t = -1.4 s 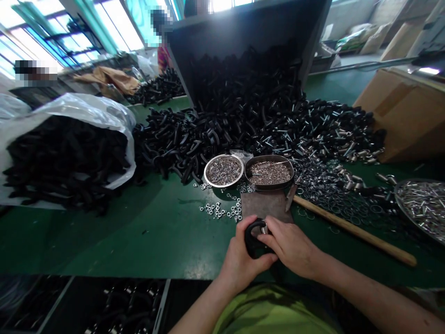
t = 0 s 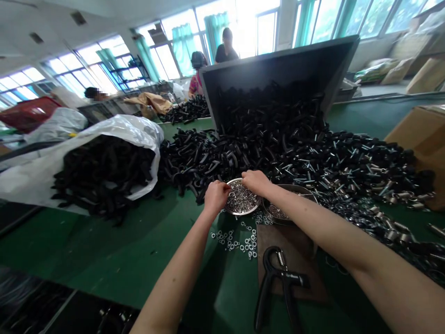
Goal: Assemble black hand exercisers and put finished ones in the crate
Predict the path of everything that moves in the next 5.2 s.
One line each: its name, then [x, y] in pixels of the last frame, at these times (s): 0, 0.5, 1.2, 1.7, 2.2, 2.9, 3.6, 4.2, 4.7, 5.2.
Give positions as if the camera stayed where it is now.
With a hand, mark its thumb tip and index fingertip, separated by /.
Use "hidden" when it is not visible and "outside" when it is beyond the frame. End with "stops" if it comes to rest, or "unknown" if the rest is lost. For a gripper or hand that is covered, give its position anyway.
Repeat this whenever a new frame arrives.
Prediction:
black hand exerciser: [277, 281] [277, 281] [277, 281] [280, 282] [286, 283] [285, 286] [278, 269] [286, 279] stops
wooden-handled hammer: [420, 316] [420, 316] [420, 316] [420, 316] [418, 312] [376, 318] [378, 288] stops
left hand: [229, 190]/[230, 190] [241, 184]/[243, 185] [254, 213]/[252, 204] [274, 270]/[274, 271] [282, 277]/[280, 278] [276, 295]/[274, 261] [296, 307]/[287, 277] [289, 219]/[290, 216] [290, 204]/[290, 205] [271, 246]/[266, 243]
right hand: [246, 183]/[245, 186] [258, 183]/[254, 183] [281, 238]/[283, 245] [280, 251]/[280, 254] [344, 269]/[352, 260] [322, 280]/[308, 257] [331, 239]/[324, 232] [300, 200]/[299, 202] [308, 208]/[302, 206] [291, 249]/[291, 250]

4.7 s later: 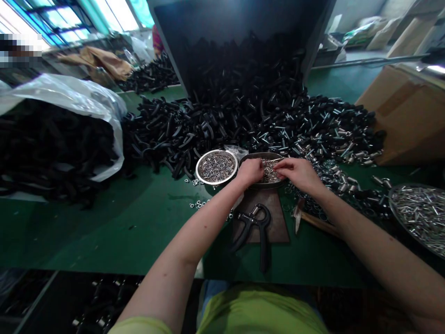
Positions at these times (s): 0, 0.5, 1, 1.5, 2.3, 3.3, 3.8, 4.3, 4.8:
black hand exerciser: [255, 230] [254, 231] [252, 230] [259, 230] [261, 229] [256, 226] [243, 222] [158, 228] [150, 232]
wooden-handled hammer: [323, 225] [323, 225] [335, 234] [349, 245] [315, 232] [325, 272] [337, 255] [349, 239] [349, 239]
left hand: [263, 170]/[264, 171] [241, 205]/[237, 204] [242, 222]/[240, 221] [257, 224]/[257, 222] [258, 223]/[256, 221] [250, 238]/[244, 233] [231, 232]/[227, 232] [164, 220]/[162, 221] [240, 188]/[240, 188]
right hand: [277, 171]/[273, 170] [260, 207]/[260, 208] [257, 207]/[258, 207] [310, 224]/[312, 218] [296, 215]/[285, 199] [299, 245]/[283, 229] [303, 235]/[294, 218] [314, 186]/[308, 181] [300, 147]/[302, 150]

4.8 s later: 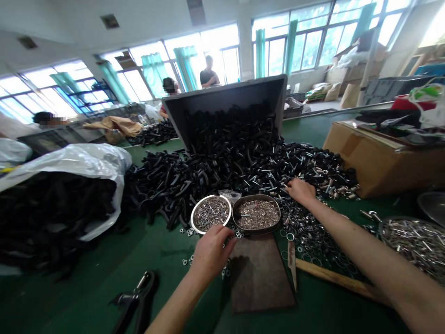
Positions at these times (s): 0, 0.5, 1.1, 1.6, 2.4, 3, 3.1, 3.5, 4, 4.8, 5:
black exerciser handle with slotted head: hidden [230, 178] [200, 182] [179, 264] [220, 303] [218, 307] [225, 317] [247, 324] [249, 321] [247, 312] [251, 314]
silver coil spring: hidden [290, 186] [286, 212] [271, 262] [254, 300] [251, 294] [253, 290] [256, 288] [257, 287] [253, 270] [255, 272]
left hand: [233, 238]/[234, 238] [235, 181]/[234, 180] [200, 181]/[199, 174] [181, 269]/[183, 267] [249, 309]/[248, 299] [245, 307]/[245, 298] [246, 308]/[245, 300] [263, 306]/[257, 304] [266, 305]/[262, 300] [243, 275]/[260, 293] [245, 271]/[264, 294]
right hand: [286, 187]/[289, 189] [290, 187]/[293, 187] [287, 214]/[287, 212] [267, 265]/[267, 259] [252, 302]/[250, 300] [252, 293]/[249, 294] [251, 292]/[249, 287] [253, 298]/[249, 285] [254, 298]/[249, 290] [269, 255]/[268, 256] [263, 292]/[255, 284]

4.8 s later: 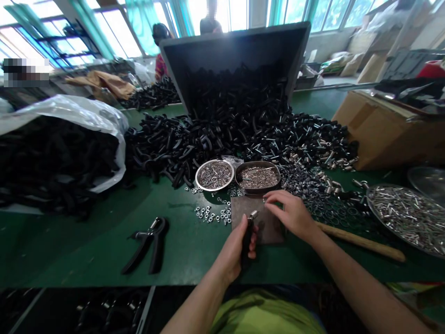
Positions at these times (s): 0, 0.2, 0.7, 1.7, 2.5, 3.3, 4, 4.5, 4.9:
black exerciser handle with slotted head: [247, 241] [251, 242] [247, 245] [245, 237] [234, 234] [247, 227] stops
silver coil spring: [254, 214] [255, 216] [259, 219] [234, 209] [226, 212] [252, 212] stops
left hand: [246, 216]/[258, 231] [248, 213]/[262, 231] [253, 221]/[259, 236] [236, 215]/[241, 222] [232, 220]/[235, 222] [256, 237]/[249, 221] stops
right hand: [269, 205]/[267, 206] [262, 227]/[256, 221] [275, 178]/[271, 178] [258, 224]/[248, 221] [244, 227]/[240, 218] [234, 171]/[232, 174] [224, 167]/[223, 169] [221, 166]/[223, 164] [227, 171]/[226, 168]

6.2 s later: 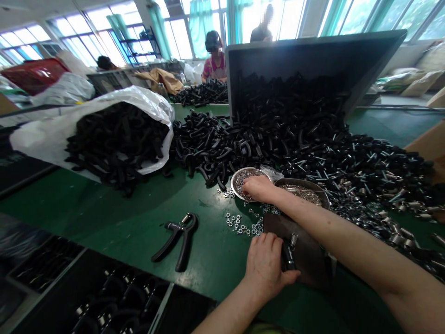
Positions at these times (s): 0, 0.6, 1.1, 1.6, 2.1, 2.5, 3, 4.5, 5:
wooden-handled hammer: [334, 266] [334, 266] [334, 266] [334, 266] [334, 266] [334, 266] [334, 266] [392, 270] [425, 318]
black exerciser handle with slotted head: [287, 257] [287, 256] [284, 261] [291, 260] [272, 241] [274, 256] [282, 259] [285, 256] [286, 251]
silver coil spring: [294, 239] [294, 240] [295, 240] [296, 240] [294, 232] [279, 226] [292, 229] [299, 244] [294, 234]
left hand: [298, 276]/[283, 244] [296, 274]/[284, 244] [294, 270]/[284, 247] [296, 276]/[295, 240] [286, 236]/[278, 226] [262, 226]/[279, 237] [281, 233]/[288, 234] [296, 279]/[286, 246] [305, 268]/[282, 241]
right hand: [250, 194]/[247, 195] [289, 224]/[285, 226] [286, 251]/[282, 251] [306, 202]/[304, 201] [304, 195]/[301, 194] [304, 225]/[300, 222] [299, 243]/[297, 239] [357, 273]/[336, 250] [336, 263]/[329, 240]

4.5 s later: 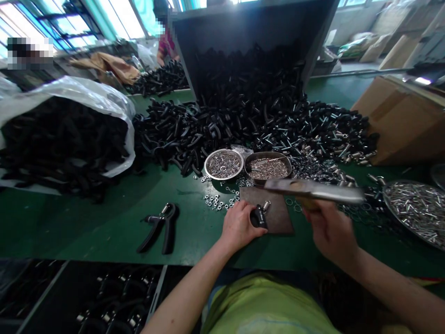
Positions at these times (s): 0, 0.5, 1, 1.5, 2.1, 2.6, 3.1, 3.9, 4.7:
wooden-handled hammer: [320, 202] [341, 229] [348, 225] [348, 225] [348, 225] [348, 225] [348, 225] [348, 225] hidden
black exerciser handle with slotted head: [257, 218] [254, 213] [279, 220] [279, 213] [265, 237] [267, 240] [259, 243] [263, 243] [263, 229]
silver coil spring: [266, 206] [259, 198] [274, 198] [274, 198] [257, 200] [259, 205] [257, 210] [257, 209] [256, 202]
black hooked exerciser handle: hidden hidden [185, 159] [163, 155] [234, 220] [246, 221] [242, 222] [240, 229] [245, 219]
left hand: [265, 232]/[257, 210] [269, 221]/[252, 206] [190, 160]/[189, 155] [172, 154]/[159, 150] [257, 228]/[246, 212] [267, 226]/[257, 212] [265, 229]/[247, 199] [262, 237]/[241, 201] [243, 198]/[241, 188]
right hand: [301, 213]/[289, 201] [292, 212]/[288, 196] [276, 207]/[274, 208] [276, 208]/[273, 208] [264, 208]/[259, 210] [269, 224]/[260, 219] [269, 224]/[265, 217] [251, 215]/[255, 224] [260, 186]/[260, 189]

